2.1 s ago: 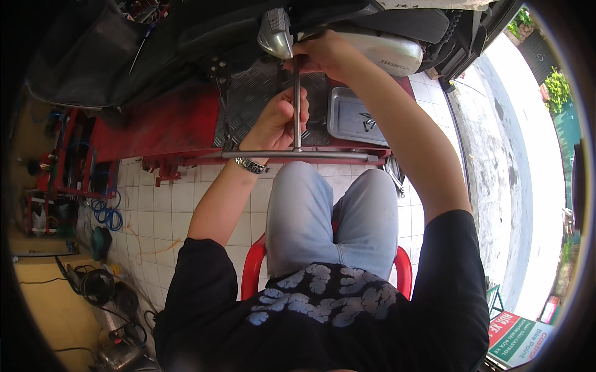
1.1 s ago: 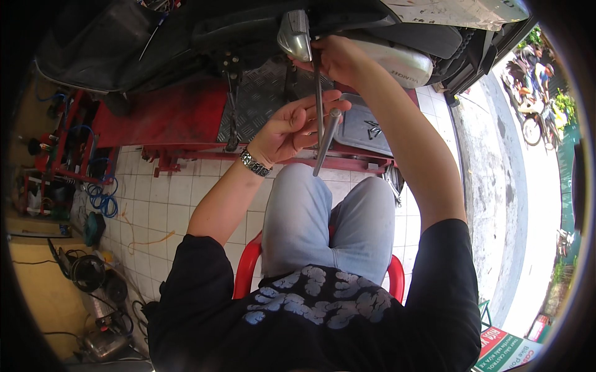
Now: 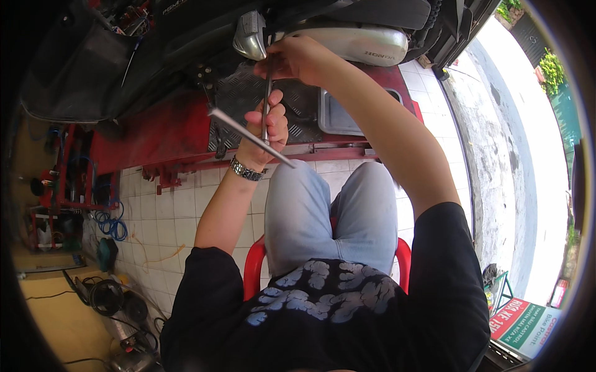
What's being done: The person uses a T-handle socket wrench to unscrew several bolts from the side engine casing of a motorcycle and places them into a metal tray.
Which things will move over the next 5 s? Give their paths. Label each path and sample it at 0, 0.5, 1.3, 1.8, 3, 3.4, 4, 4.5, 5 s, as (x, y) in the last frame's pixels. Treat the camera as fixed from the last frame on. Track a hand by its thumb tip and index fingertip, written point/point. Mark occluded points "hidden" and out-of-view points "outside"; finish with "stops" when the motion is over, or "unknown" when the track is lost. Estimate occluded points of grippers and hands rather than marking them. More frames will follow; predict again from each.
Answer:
steel T-handle socket wrench: (266, 100) (270, 99) (257, 100) (268, 102) (267, 96) (270, 87) (284, 91) (289, 88) (274, 119)
left hand: (243, 114)/(270, 103) (252, 107)/(288, 88) (240, 116)/(265, 99) (263, 102)/(289, 81) (266, 99)/(269, 94) (257, 97)/(274, 86) (201, 111)/(232, 141) (268, 93)/(260, 138) (226, 88)/(241, 81)
right hand: (270, 48)/(263, 55) (267, 50)/(261, 52) (265, 50)/(260, 54) (274, 48)/(262, 56) (267, 46)/(259, 50) (307, 87)/(303, 102) (261, 154)/(288, 159) (272, 149)/(272, 158) (255, 194)/(270, 183)

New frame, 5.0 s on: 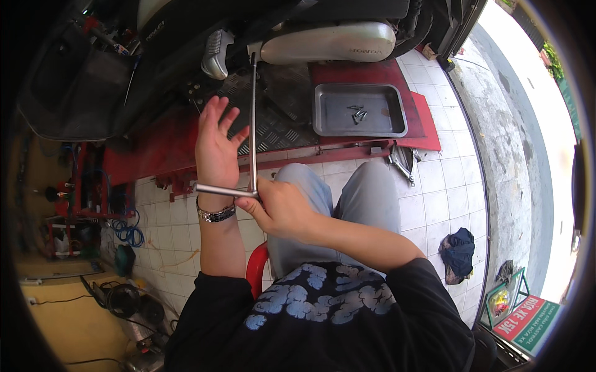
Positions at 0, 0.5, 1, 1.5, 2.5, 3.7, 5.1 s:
steel T-handle socket wrench: (253, 130) (287, 173) (295, 174) (327, 179) (333, 194) (342, 168) (346, 140)
small steel bolt: hidden hidden hidden (366, 119) (373, 129) (344, 81) (339, 44)
left hand: (201, 108)/(220, 98) (285, 166)/(302, 161) (290, 174)/(309, 173) (318, 187)/(337, 190) (319, 210)/(337, 209) (339, 226)/(335, 225) (282, 279)/(277, 279)
right hand: (237, 202)/(256, 191) (366, 116)/(366, 114) (354, 109)/(355, 105) (370, 123)/(362, 121) (371, 133)/(364, 139) (348, 91)/(339, 92) (342, 51)/(337, 53)

